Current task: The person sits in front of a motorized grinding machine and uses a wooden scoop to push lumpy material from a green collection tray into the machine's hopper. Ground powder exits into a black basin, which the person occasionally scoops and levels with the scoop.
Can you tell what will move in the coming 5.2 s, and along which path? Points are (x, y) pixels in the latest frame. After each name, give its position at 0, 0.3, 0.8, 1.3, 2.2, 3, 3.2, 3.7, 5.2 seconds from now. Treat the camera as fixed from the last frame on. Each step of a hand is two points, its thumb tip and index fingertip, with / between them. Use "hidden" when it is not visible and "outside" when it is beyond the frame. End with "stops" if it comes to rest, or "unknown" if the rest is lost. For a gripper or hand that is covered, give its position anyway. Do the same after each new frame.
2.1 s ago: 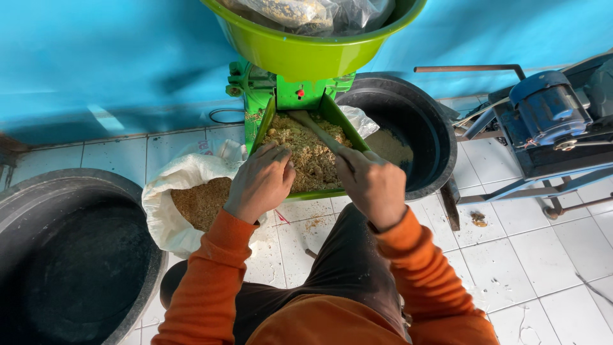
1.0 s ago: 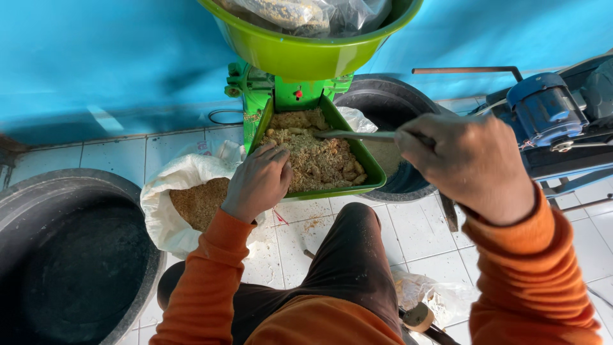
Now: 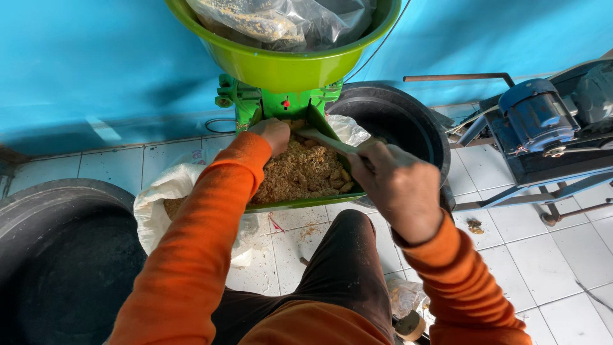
flat wooden scoop: (339, 147) (327, 146) (326, 149) (313, 156) (333, 152) (322, 151) (323, 150) (333, 152) (380, 154)
left hand: (278, 144)/(277, 145) (274, 148)/(273, 151) (275, 174)/(271, 160) (285, 177)/(274, 165) (284, 173)/(279, 162) stops
right hand: (356, 158)/(370, 161) (338, 165)/(349, 164) (338, 170)/(346, 168) (320, 172)/(328, 167) (354, 170)/(363, 171) (329, 169)/(337, 163) (337, 168)/(344, 165) (355, 158)/(358, 154) (423, 154)/(432, 154)

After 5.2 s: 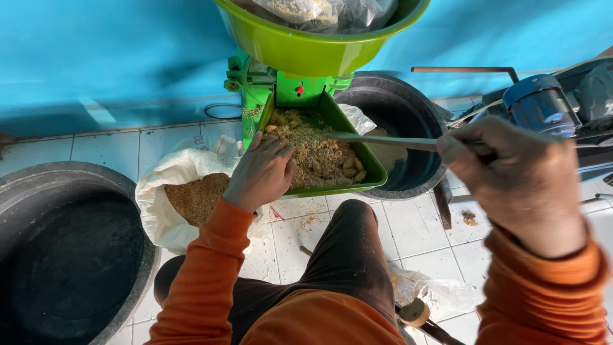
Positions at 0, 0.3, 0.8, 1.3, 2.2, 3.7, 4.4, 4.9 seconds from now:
flat wooden scoop: (402, 143) (390, 136) (363, 143) (348, 142) (335, 139) (334, 137) (382, 141) (386, 144)
right hand: (448, 145)/(456, 145) (416, 134)/(425, 136) (381, 154)/(389, 155) (366, 162)/(375, 163) (344, 158)/(352, 155) (348, 155)/(353, 148) (417, 151)/(421, 147) (411, 149)/(414, 145)

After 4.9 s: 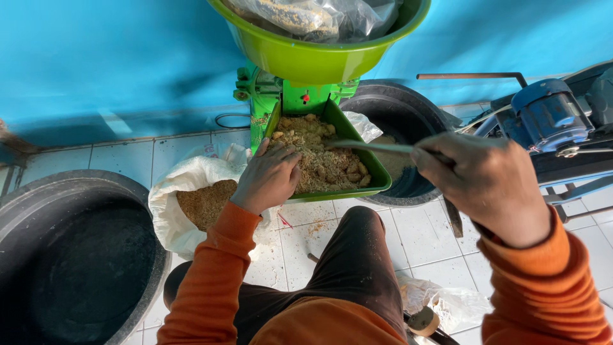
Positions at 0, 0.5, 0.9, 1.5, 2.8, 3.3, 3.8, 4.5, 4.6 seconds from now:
flat wooden scoop: (388, 149) (367, 154) (354, 133) (350, 148) (342, 142) (386, 161) (348, 146) (337, 142) (339, 140)
right hand: (412, 154)/(415, 149) (386, 167)/(394, 165) (367, 137)/(380, 140) (361, 159)/(367, 155) (351, 158)/(355, 152) (413, 170)/(415, 163) (363, 166)/(369, 159) (348, 159)/(351, 151) (351, 154)/(354, 148)

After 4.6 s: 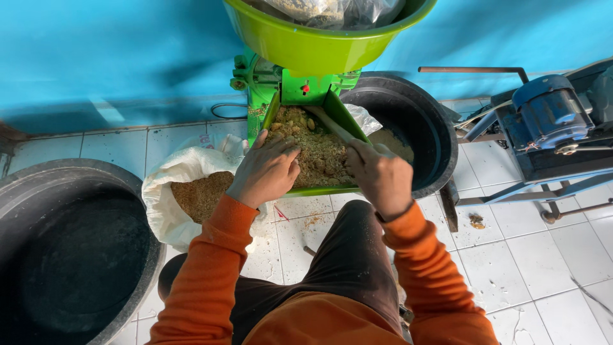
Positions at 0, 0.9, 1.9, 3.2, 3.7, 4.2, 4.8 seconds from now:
flat wooden scoop: (339, 132) (348, 145) (337, 145) (377, 145) (351, 143) (340, 134) (344, 138)
right hand: (351, 147)/(354, 141) (371, 163)/(373, 157) (350, 165)/(352, 157) (396, 162)/(398, 156) (367, 162)/(371, 156) (349, 151)/(352, 142) (362, 158)/(366, 150)

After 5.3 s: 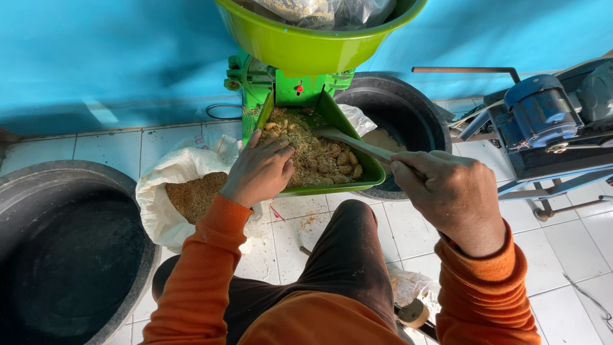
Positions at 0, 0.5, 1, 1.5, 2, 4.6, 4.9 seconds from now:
flat wooden scoop: (372, 150) (346, 140) (335, 147) (360, 143) (373, 143) (364, 134) (381, 148)
left hand: (289, 163)/(290, 151) (289, 163)/(289, 151) (288, 163)/(289, 151) (287, 163)/(288, 149) (283, 159)/(283, 150) (306, 212)/(307, 188) (299, 218)/(298, 192)
right hand: (394, 163)/(396, 155) (363, 160)/(367, 154) (350, 163)/(353, 155) (385, 160)/(387, 155) (423, 152)/(416, 150) (382, 128)/(380, 135) (410, 148)/(406, 154)

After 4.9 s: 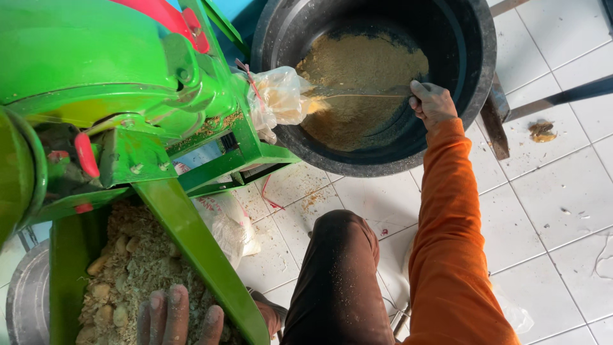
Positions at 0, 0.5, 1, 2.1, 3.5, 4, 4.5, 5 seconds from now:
flat wooden scoop: (369, 96) (350, 140) (337, 130) (386, 153) outside (179, 336) outside (188, 276)
left hand: (231, 331)/(212, 306) (225, 343)/(206, 304) outside/(206, 291) outside/(210, 278) (187, 306)/(174, 254) (191, 303)/(173, 249) stops
right hand: (414, 82)/(410, 92) (383, 144)/(379, 143) (349, 139)/(349, 132) (398, 153)/(398, 150) outside outside outside (224, 303)/(240, 295)

